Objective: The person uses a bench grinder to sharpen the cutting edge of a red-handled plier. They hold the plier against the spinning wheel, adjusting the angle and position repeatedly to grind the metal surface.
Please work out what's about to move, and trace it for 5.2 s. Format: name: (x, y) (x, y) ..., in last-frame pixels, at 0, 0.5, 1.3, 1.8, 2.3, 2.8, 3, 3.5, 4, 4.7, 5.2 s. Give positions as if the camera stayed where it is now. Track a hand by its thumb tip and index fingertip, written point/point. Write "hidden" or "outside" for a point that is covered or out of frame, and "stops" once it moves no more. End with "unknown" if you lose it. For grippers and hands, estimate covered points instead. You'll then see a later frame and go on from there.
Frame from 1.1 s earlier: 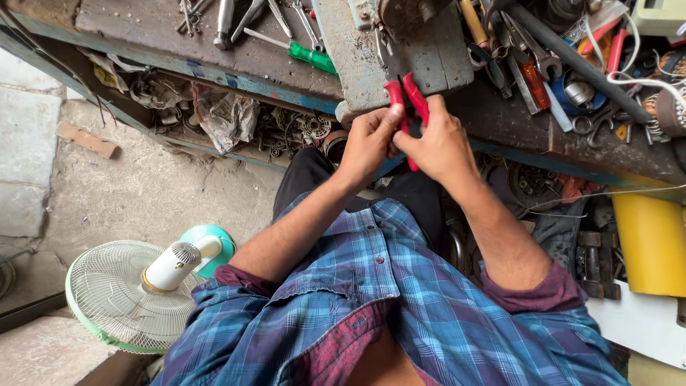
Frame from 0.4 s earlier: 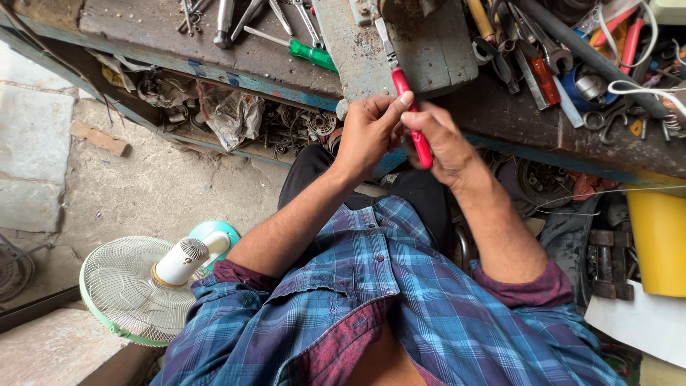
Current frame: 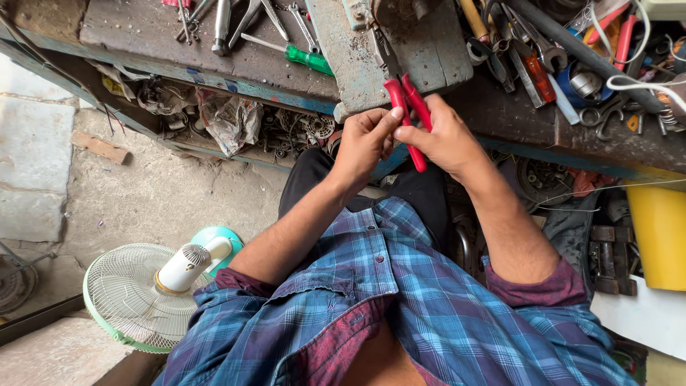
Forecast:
red-handled pliers: (401, 91) (396, 89) (399, 96) (398, 91) (401, 83) (432, 196) (442, 198) (425, 188) (418, 194) (419, 200) (459, 180)
left hand: (396, 108)/(400, 131) (395, 106)/(395, 130) (399, 109)/(400, 127) (397, 106)/(395, 125) (382, 102)/(382, 114) (375, 39)/(360, 41) (368, 33)/(359, 36) (365, 40)/(359, 49) (373, 30)/(363, 47) (277, 55)/(274, 55) (276, 70)/(268, 61)
right hand: (397, 130)/(412, 112) (400, 116)/(396, 115) (408, 125)/(397, 122) (409, 118)/(398, 124) (395, 128)/(432, 98) (431, 214)/(435, 212) (437, 212)/(440, 218) (425, 204)/(427, 209) (418, 208)/(424, 215) (421, 213)/(425, 221) (463, 217)/(450, 195)

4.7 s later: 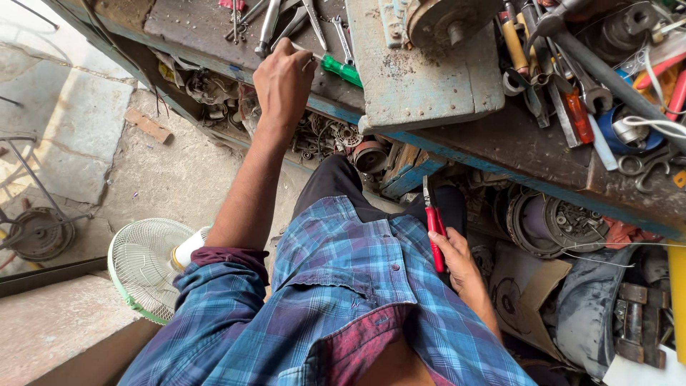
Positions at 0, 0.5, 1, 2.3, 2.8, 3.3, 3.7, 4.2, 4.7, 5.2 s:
red-handled pliers: (433, 220) (475, 206) (528, 116) (526, 103) stops
bench grinder on wooden base: (431, 41) (431, 41) (431, 41) (442, 18) (432, 23) (429, 18) stops
left hand: (311, 60)/(308, 59) (308, 73)/(301, 64) (323, 109)/(321, 103) unknown
right hand: (433, 233)/(436, 242) (474, 244)/(464, 220) (516, 155)/(543, 124) (434, 84)/(488, 31) (478, 48)/(517, 5) (479, 27)/(486, 22) (485, 13)/(486, 30) (486, 14)/(488, 33) (473, 12)/(474, 31) (480, 6)/(482, 25)

